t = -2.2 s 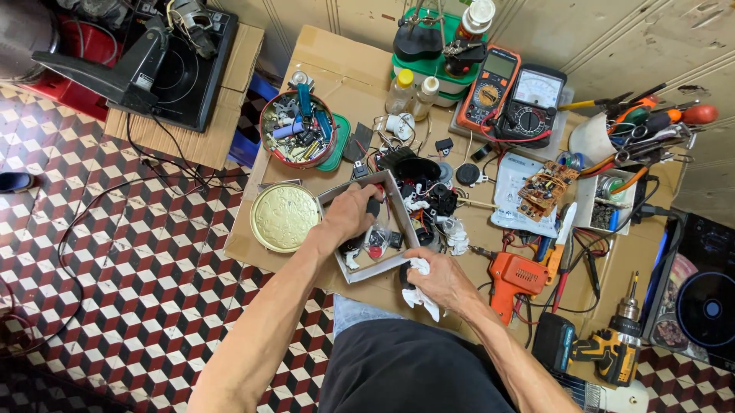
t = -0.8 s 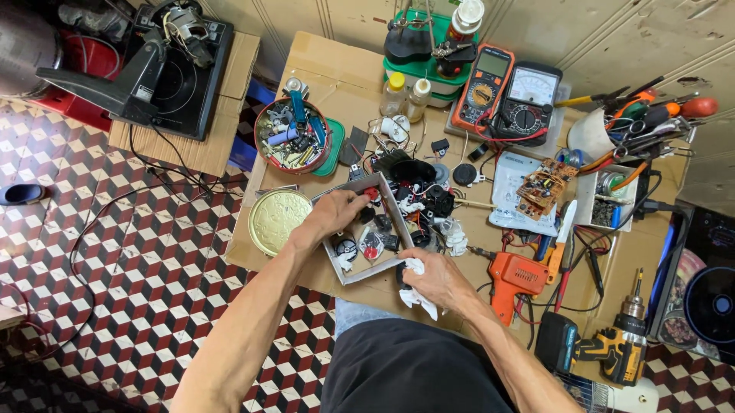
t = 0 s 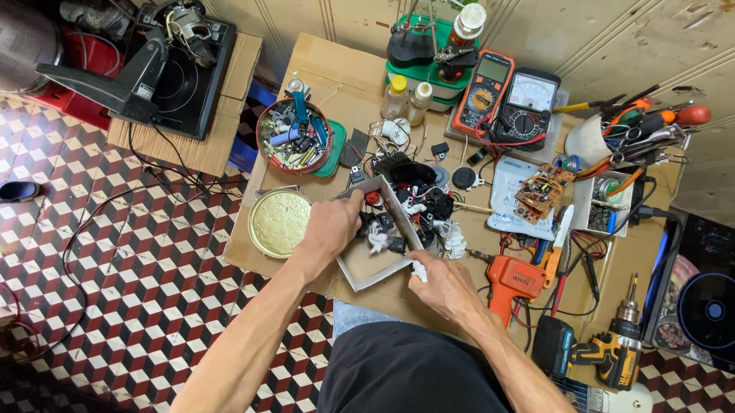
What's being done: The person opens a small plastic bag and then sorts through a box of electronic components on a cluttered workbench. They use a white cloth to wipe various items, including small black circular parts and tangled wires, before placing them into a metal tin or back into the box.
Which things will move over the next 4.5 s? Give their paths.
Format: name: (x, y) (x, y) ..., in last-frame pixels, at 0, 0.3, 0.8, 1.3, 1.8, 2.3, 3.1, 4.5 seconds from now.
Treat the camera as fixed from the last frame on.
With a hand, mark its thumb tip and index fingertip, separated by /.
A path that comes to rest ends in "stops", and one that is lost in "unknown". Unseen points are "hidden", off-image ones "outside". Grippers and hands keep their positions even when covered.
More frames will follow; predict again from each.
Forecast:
white cloth: (419, 272) (458, 288) (425, 273) (402, 262) (431, 288) (439, 311) (429, 324) (448, 293)
flat dark round cap: (418, 279) (438, 267) (406, 247) (379, 242) (286, 234) (296, 248) stops
black round plastic wheel: hidden (372, 223) (386, 228) (363, 228) (273, 220) (290, 215) stops
left hand: (355, 215)/(352, 205) (365, 222)/(372, 213) (383, 243)/(386, 231) (364, 239)/(372, 234) (272, 225)/(279, 231) (269, 235)/(258, 214) (367, 276)/(371, 269) (456, 265)/(458, 263)
right hand: (419, 280)/(414, 256) (445, 270)/(442, 248) (422, 248)/(418, 234) (396, 247)/(396, 236) (448, 250)/(436, 246) (464, 277)/(458, 278) (441, 292)/(436, 295) (468, 274)/(465, 266)

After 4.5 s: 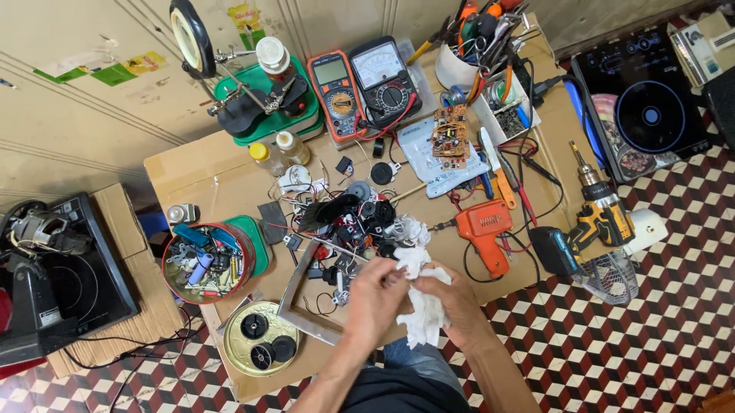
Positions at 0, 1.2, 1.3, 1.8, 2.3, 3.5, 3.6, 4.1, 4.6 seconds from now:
small open cardboard box: (327, 293) (352, 295) (349, 297) (366, 302) (378, 293) (389, 335) (388, 333) (386, 322) (387, 330)
white cloth: (424, 301) (444, 285) stops
black round plastic disc: hidden hidden hidden hidden hidden (394, 231) (387, 234) (348, 257) (247, 318)
dark grey round cap: hidden (390, 216) (399, 212) (426, 263) hidden hidden hidden hidden hidden
left hand: (409, 279)/(411, 273) (340, 268)/(335, 253) (332, 286)/(321, 262) (315, 328)/(307, 313) (348, 338)/(342, 329) (357, 380)/(334, 368) (358, 382)/(334, 363) (355, 362)/(337, 352) (354, 358)/(335, 344)
right hand: (424, 280)/(419, 270) (385, 220)/(382, 189) (389, 220)/(386, 191) (409, 270)/(400, 256) (245, 375)/(227, 350) (376, 259)/(370, 227) (376, 261)/(368, 233) (329, 287)/(325, 274) (249, 367)/(225, 359)

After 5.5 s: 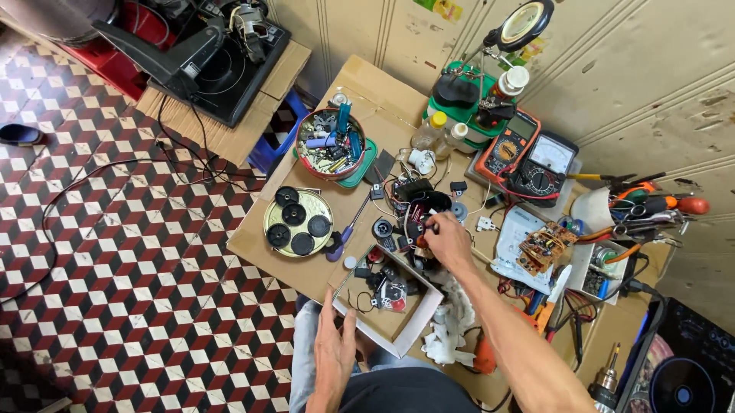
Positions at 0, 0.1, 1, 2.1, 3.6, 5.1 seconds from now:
small open cardboard box: (387, 301) (385, 300) (399, 313) (406, 314) (399, 307) (399, 307)
small clear plastic bag: hidden hidden hidden hidden (449, 279) (464, 304)
small round brass-faced component: (433, 225) (443, 224) (466, 300) hidden hidden hidden
left hand: (350, 311)/(326, 292) (347, 312)/(323, 293) (420, 269)/(441, 269) (382, 297)/(375, 274) (412, 332)/(405, 303) (451, 307)/(450, 286)
right hand: (428, 233)/(430, 224) (439, 231)/(438, 224) (483, 296)/(468, 284) (444, 313)/(446, 294) (455, 284)/(463, 262) (479, 305)/(476, 299)

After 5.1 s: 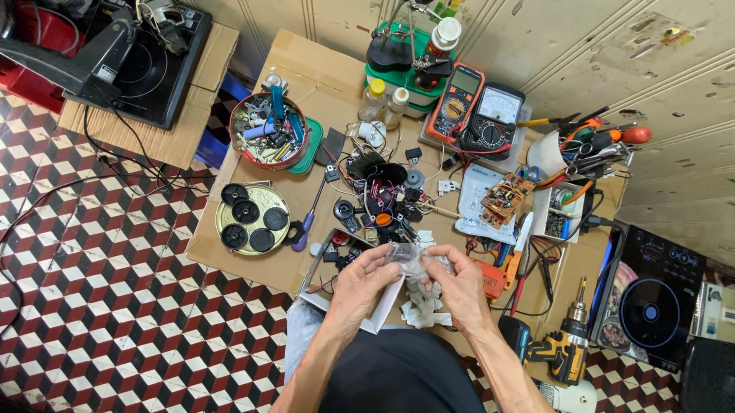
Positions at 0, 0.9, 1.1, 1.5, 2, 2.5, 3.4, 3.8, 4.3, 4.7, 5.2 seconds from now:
small clear plastic bag: (411, 262) (384, 279) (374, 293) (372, 297) (360, 296) (344, 294) stops
black ring-shaped plastic part: hidden hidden hidden hidden (409, 244) (386, 258) (232, 225) hidden hidden hidden hidden
grey-rimmed round wheel: hidden hidden hidden hidden hidden hidden (396, 235) (316, 225) (242, 214) (240, 207) (240, 207)
black round knob with grey hub: (343, 210) (343, 210) (343, 210) (343, 210) (343, 210) (343, 210) (343, 210) (343, 210) (334, 208) (349, 217) (353, 232)
left hand: (395, 267)/(394, 247) (378, 288)/(369, 271) (379, 316)/(374, 301) (367, 301)/(369, 284) (354, 329)/(359, 308) (360, 282)/(350, 263) (246, 224)/(224, 211) (312, 226)/(314, 216) (235, 220)/(227, 213) (288, 241)/(274, 224) (304, 273)/(288, 255)
right hand: (425, 260)/(422, 255) (404, 278)/(400, 271) (387, 290)/(384, 284) (392, 291)/(385, 278) (412, 240)/(419, 240) (399, 258)/(400, 255) (401, 238)/(408, 232) (340, 229)/(340, 227) (342, 216)/(334, 199) (363, 213)/(353, 212) (362, 219)/(350, 222)

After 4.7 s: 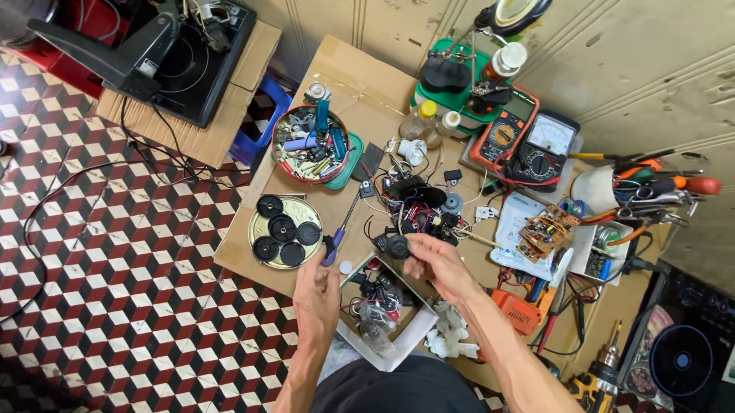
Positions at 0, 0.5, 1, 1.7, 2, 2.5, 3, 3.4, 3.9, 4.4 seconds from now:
small open cardboard box: (384, 311) (385, 310) (388, 320) (388, 320) (388, 320) (388, 320) (388, 320) (393, 313) (398, 299) (391, 296)
black round knob with grey hub: (396, 245) (403, 266) (353, 277) (311, 235) (318, 220) stops
light grey plastic gear: (451, 203) (451, 203) (451, 203) (451, 203) (469, 202) (474, 208) (307, 208) stops
large black round cover: (424, 197) (424, 197) (424, 197) (424, 197) (424, 197) (424, 197) (424, 197) (439, 187) (486, 200) (382, 286)
left hand: (336, 269)/(323, 249) (349, 304)/(334, 282) (362, 288)/(351, 266) (316, 239)/(306, 225) (325, 227)/(318, 208) (315, 233)/(296, 206) (302, 279)/(270, 257) (349, 297)/(327, 276) (353, 276)/(353, 263) (333, 294)/(325, 278)
right hand: (413, 245)/(401, 241) (416, 255)/(400, 255) (367, 269)/(357, 266) (489, 215)/(486, 209) (466, 207)/(472, 190) (465, 215)/(485, 194) (307, 213)/(311, 195) (440, 198)/(446, 170) (509, 210)/(508, 211) (399, 296)/(404, 283)

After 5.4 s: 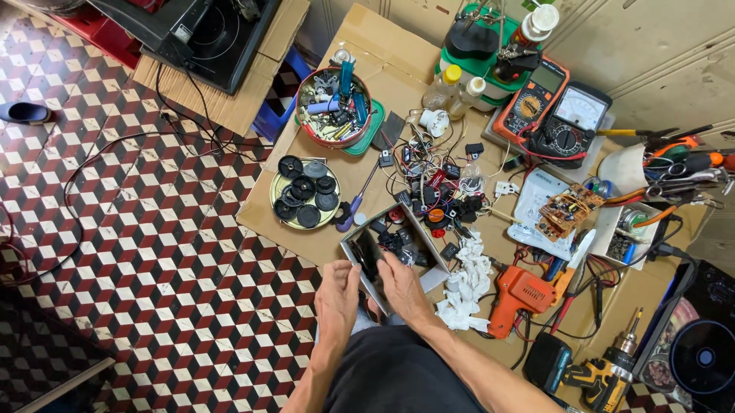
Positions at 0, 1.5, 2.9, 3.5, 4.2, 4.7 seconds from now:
large black round cover: (366, 255) (372, 229) (361, 229) stops
black capacitor with wires: hidden (447, 161) (455, 161) (480, 189) (419, 235) (416, 258)
left hand: (356, 267)/(350, 265) (362, 230)/(356, 226) (364, 239)/(350, 234) (359, 242)/(353, 222) stops
right hand: (381, 263)/(377, 260) (401, 262)/(382, 236) (431, 200)/(438, 168) (480, 198)/(484, 191) (424, 247)/(423, 238) (446, 228)/(454, 203)

